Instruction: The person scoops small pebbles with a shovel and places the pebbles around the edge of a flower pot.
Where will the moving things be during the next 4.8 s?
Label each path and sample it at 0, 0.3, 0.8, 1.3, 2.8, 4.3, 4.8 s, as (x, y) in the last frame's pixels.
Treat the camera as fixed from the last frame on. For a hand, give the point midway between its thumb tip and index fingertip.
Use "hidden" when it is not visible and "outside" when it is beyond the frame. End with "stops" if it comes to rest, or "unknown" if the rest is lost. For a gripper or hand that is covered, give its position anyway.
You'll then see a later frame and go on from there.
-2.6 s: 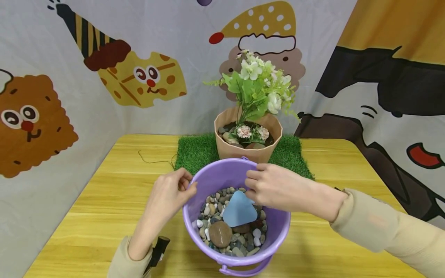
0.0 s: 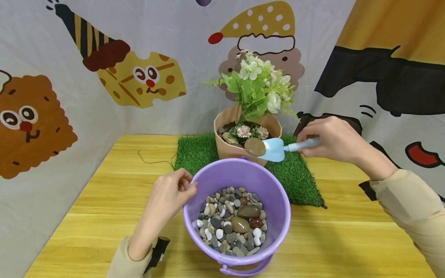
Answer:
light blue toy shovel: (282, 149) (285, 139) (284, 130) (281, 124) (285, 131) (257, 190) (245, 209)
large round flat brown stone: (255, 147) (260, 135) (263, 124) (261, 122) hidden hidden hidden
right hand: (303, 147) (305, 138) (300, 129) (292, 127) (304, 133) (274, 185) (258, 202)

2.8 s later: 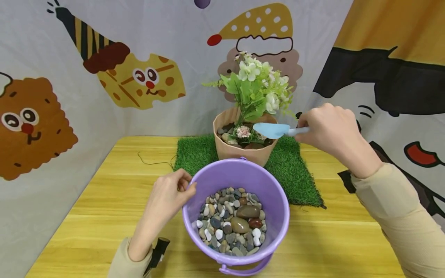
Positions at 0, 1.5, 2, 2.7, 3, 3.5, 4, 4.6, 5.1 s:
light blue toy shovel: (284, 131) (256, 191) (244, 209) (241, 217) (241, 216) (242, 218) (240, 222) (239, 221) (236, 219)
right hand: (302, 133) (273, 185) (257, 202) (248, 206) (253, 204) (255, 206) (258, 217) (254, 214) (254, 212)

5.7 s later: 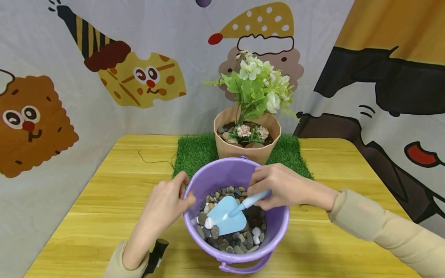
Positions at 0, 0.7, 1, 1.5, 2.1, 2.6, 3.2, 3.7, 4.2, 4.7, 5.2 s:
light blue toy shovel: (236, 209) (259, 185) (273, 168) (291, 150) (303, 139) (306, 136) (305, 132) (304, 132) (293, 138) (273, 170) (255, 197)
scoopful of small white and gray pebbles: (209, 225) (229, 194) (243, 173) (262, 150) (274, 137) (276, 135) (276, 135) hidden hidden hidden hidden
right hand: (254, 201) (280, 177) (294, 162) (314, 148) (325, 139) (324, 136) (322, 131) (322, 130) (316, 136) (302, 166) (273, 190)

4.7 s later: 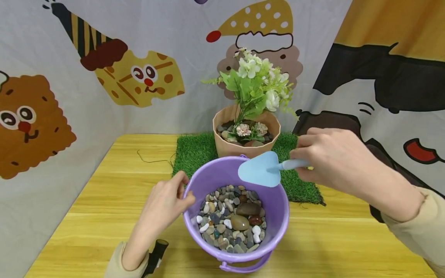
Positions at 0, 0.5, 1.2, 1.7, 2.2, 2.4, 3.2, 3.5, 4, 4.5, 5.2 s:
light blue toy shovel: (273, 168) (255, 196) (236, 204) (237, 203) (237, 204) (237, 206) (229, 211) (232, 213) (233, 215) (237, 206) (266, 173)
scoopful of small white, tan and dark pebbles: hidden hidden hidden hidden hidden hidden (210, 228) (213, 229) (212, 235) (212, 224) (237, 180)
right hand: (302, 164) (273, 189) (249, 197) (248, 195) (248, 199) (249, 201) (244, 202) (246, 205) (248, 206) (255, 196) (288, 167)

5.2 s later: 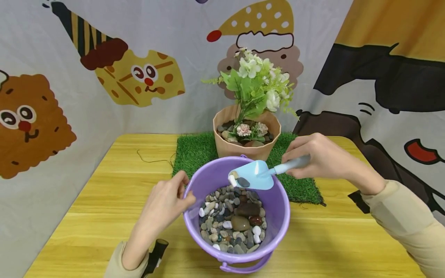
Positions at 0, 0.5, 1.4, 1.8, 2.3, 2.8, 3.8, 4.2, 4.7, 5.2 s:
light blue toy shovel: (266, 174) (290, 152) (304, 128) (308, 124) (305, 121) (294, 134) (262, 179) (255, 188) (259, 191) (243, 208)
oblong dark brown stone: (248, 209) (248, 209) (248, 209) (248, 209) (248, 209) (248, 209) (248, 209) (248, 209) (244, 213) (221, 232)
scoopful of small white, tan and dark pebbles: (238, 181) (261, 152) (277, 128) (282, 127) hidden hidden hidden hidden hidden hidden
right hand: (289, 167) (312, 151) (323, 128) (327, 125) (323, 123) (317, 135) (279, 171) (269, 187) (267, 183) (256, 195)

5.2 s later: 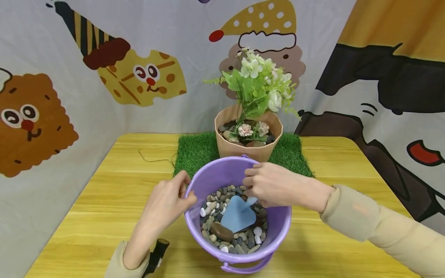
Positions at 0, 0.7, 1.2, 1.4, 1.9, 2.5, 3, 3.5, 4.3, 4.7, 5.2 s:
light blue toy shovel: (244, 208) (232, 209) (233, 211) (235, 207) (251, 189) (270, 170) (283, 158) (295, 144) (307, 125) (308, 122) (310, 120)
oblong dark brown stone: (222, 232) (209, 232) (212, 232) (213, 227) (227, 202) (243, 178) (255, 160) (266, 143) (278, 122) stops
right hand: (257, 195) (248, 200) (250, 202) (252, 199) (271, 180) (291, 165) (306, 155) (316, 144) (324, 124) (324, 121) (327, 119)

